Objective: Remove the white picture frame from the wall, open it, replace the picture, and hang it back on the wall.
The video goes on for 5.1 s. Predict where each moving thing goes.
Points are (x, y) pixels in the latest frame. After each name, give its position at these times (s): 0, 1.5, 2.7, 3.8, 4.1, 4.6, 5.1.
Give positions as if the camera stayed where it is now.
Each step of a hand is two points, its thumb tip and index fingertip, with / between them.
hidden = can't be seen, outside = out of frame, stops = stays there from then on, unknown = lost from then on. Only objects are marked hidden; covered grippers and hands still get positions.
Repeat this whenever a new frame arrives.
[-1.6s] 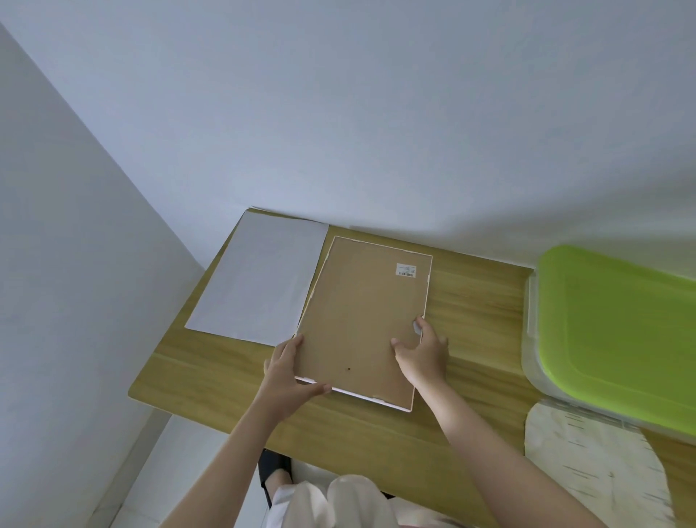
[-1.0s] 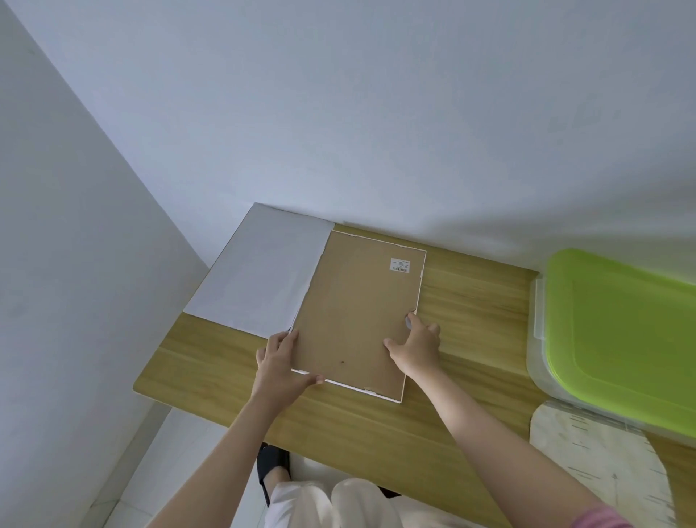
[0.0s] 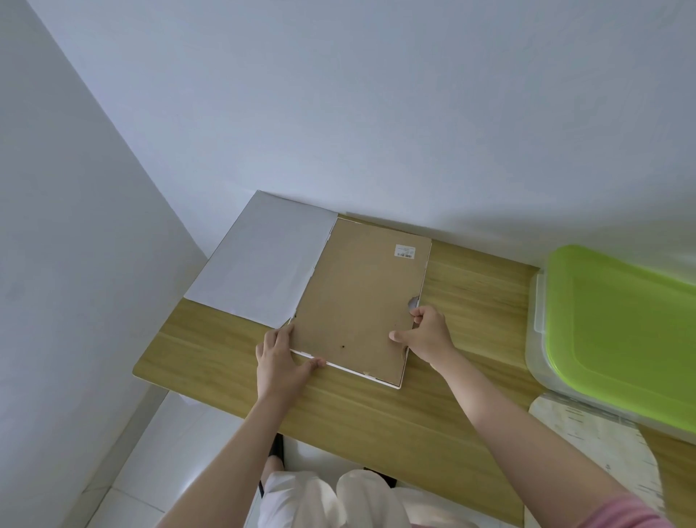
large white picture frame: (360, 298) (361, 300) (353, 285) stops
brown backing board: (361, 297) (367, 292) (382, 282) (470, 333) (470, 331) (465, 321) (465, 321)
car poster with man in yellow jacket: hidden hidden (325, 280) (325, 280) (325, 280) (325, 280) (345, 302)
left hand: (324, 356)/(291, 321) (326, 359)/(304, 307) (339, 350)/(321, 301) (421, 392)/(413, 359) (424, 399)/(419, 366) (383, 355)/(382, 332) (313, 318)/(299, 285)
right hand: (389, 336)/(410, 315) (404, 336)/(412, 315) (436, 325)/(439, 301) (491, 389)/(507, 365) (485, 388)/(500, 367) (466, 356)/(474, 340) (402, 284)/(420, 264)

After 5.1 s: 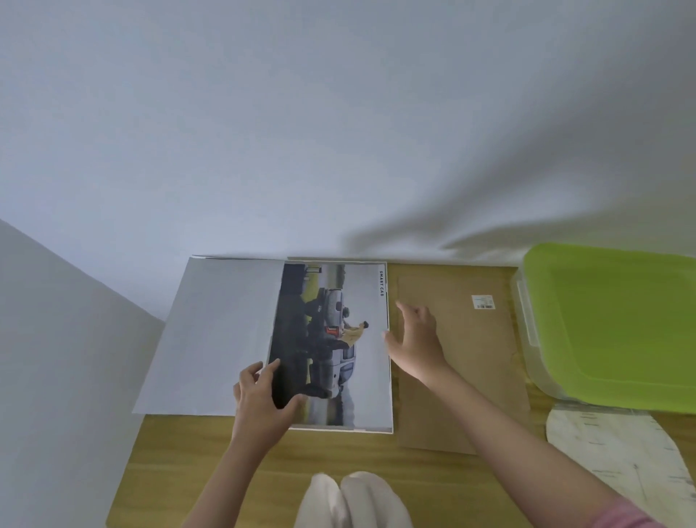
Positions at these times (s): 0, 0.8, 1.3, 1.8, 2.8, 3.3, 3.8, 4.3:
car poster with man in yellow jacket: (331, 341) (346, 348) (344, 343) (343, 343) (356, 327) (410, 363) (511, 416) (612, 480)
left hand: (301, 394)/(277, 359) (303, 399)/(277, 346) (303, 398)/(277, 345) (303, 401)/(278, 346) (289, 381)/(281, 339) (364, 433)/(356, 386) (494, 495)/(501, 453) (579, 509)/(594, 486)
right hand: (386, 328)/(399, 300) (355, 313)/(379, 274) (357, 311)/(375, 270) (376, 326)/(377, 310) (412, 320)/(414, 289) (493, 350)/(502, 318) outside outside

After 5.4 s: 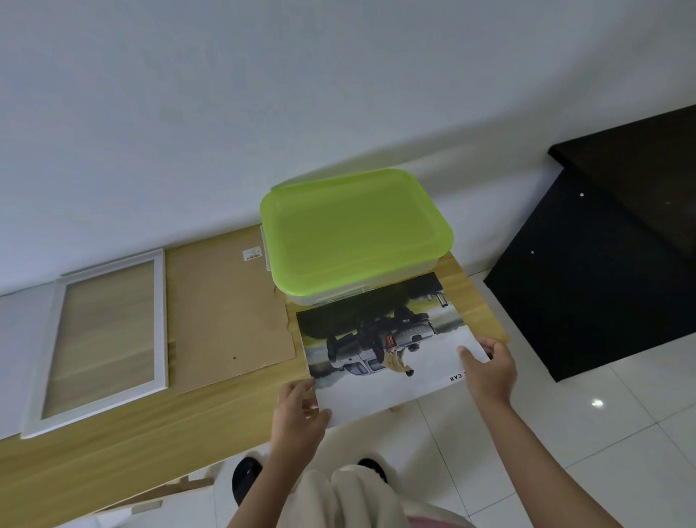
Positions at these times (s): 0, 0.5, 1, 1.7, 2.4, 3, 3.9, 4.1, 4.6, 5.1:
car poster with man in yellow jacket: (388, 346) (380, 345) (401, 335) stops
white Document Frame A4 sheet: (20, 357) (20, 357) (20, 357) (20, 357) (12, 372) outside (102, 340) (107, 339) (107, 337) (101, 335)
left hand: (328, 410)/(316, 379) (325, 406)/(310, 374) (260, 402)/(252, 378) outside outside outside (23, 396)/(30, 369) (35, 394)/(39, 365) (45, 396)/(48, 362) (64, 384)/(63, 363)
right hand: (463, 349)/(475, 342) (450, 344)/(464, 337) (371, 336)/(378, 324) (39, 359)/(54, 341) (2, 375)/(26, 357) outside (118, 343)/(141, 310) (125, 345)/(150, 313) (133, 337)/(155, 316) (159, 341)/(185, 316)

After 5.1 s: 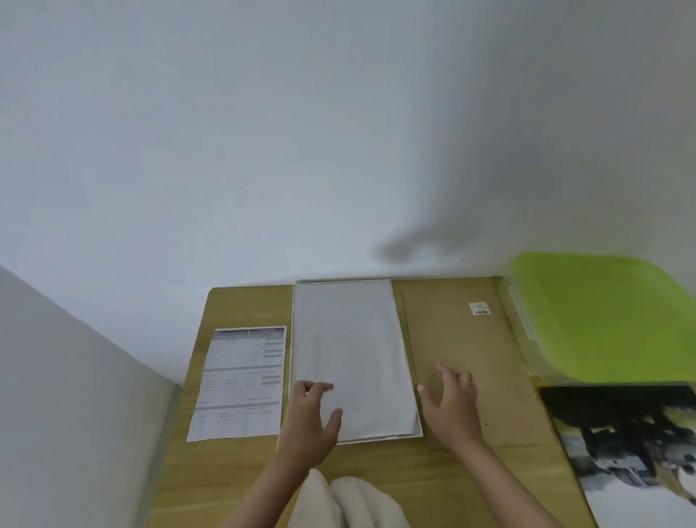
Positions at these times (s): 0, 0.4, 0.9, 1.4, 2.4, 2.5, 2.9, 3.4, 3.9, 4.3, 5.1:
large white picture frame: (349, 357) (349, 357) (349, 357) (349, 357) (349, 357) (349, 357) (349, 357) (349, 355) (350, 356) (355, 355) (375, 322)
brown backing board: (470, 360) (465, 361) (469, 362) (471, 364) (348, 356) (347, 353) (348, 353) (348, 355) (350, 356) (355, 355) (375, 321)
left hand: (342, 406)/(334, 381) (438, 426)/(431, 417) (452, 444)/(434, 420) (450, 449)/(437, 427) (297, 440)/(294, 413) (294, 432)/(292, 408) (296, 426)/(294, 413) (298, 428)/(294, 412) (296, 431)/(299, 397) (303, 423)/(303, 383) (332, 416)/(340, 351)
right hand: (421, 384)/(437, 361) (517, 401)/(536, 386) (513, 403)/(529, 385) (526, 390)/(539, 381) (396, 382)/(411, 363) (393, 381)/(409, 362) (390, 388)/(408, 364) (390, 407)/(401, 372) (385, 406)/(389, 336) (388, 415)/(402, 346) (413, 394)/(427, 321)

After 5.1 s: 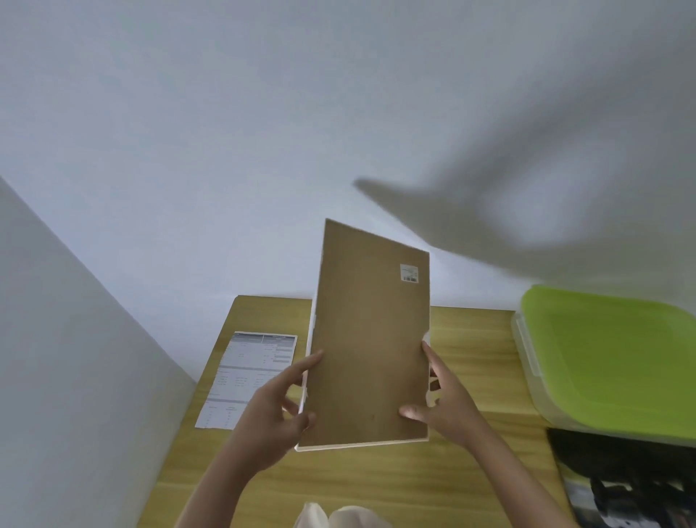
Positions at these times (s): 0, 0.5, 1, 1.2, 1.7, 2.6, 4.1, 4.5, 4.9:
large white picture frame: (370, 336) (405, 339) (398, 364) (398, 350) (450, 279) outside outside outside outside
white Document Frame A4 sheet: hidden hidden (399, 364) (402, 351) (454, 279) outside outside outside outside
left hand: (314, 412)/(324, 352) (383, 449)/(402, 389) (449, 468)/(421, 419) (374, 437)/(339, 402) (356, 378)/(366, 344) (424, 109)/(449, 28) (419, 145)/(399, 82) (522, 89)/(509, 21) outside
right hand: (398, 409)/(421, 342) (403, 363)/(436, 284) (438, 366)/(451, 315) (463, 356)/(471, 313) (537, 279)/(546, 245) outside (588, 53)/outside (683, 6)/outside outside

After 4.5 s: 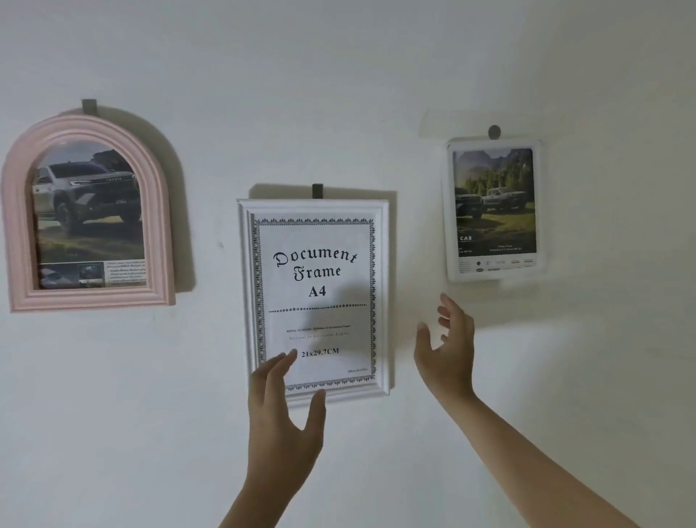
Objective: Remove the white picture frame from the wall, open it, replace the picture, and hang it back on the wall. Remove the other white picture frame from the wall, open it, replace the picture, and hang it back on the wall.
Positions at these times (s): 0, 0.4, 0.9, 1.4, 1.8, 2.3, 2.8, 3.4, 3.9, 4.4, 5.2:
small white frame with truck picture: (495, 209) (494, 209) (499, 203) (443, 288) (360, 526) outside outside outside outside outside outside
left hand: (322, 393)/(299, 351) (437, 310)/(422, 265) (454, 274)/(450, 227) (382, 364)/(387, 304) outside outside outside outside outside outside outside
right hand: (419, 326)/(439, 295) (478, 288)/(546, 239) (480, 277)/(536, 221) (463, 319)/(507, 262) (410, 520)/(423, 459) outside outside outside outside outside outside

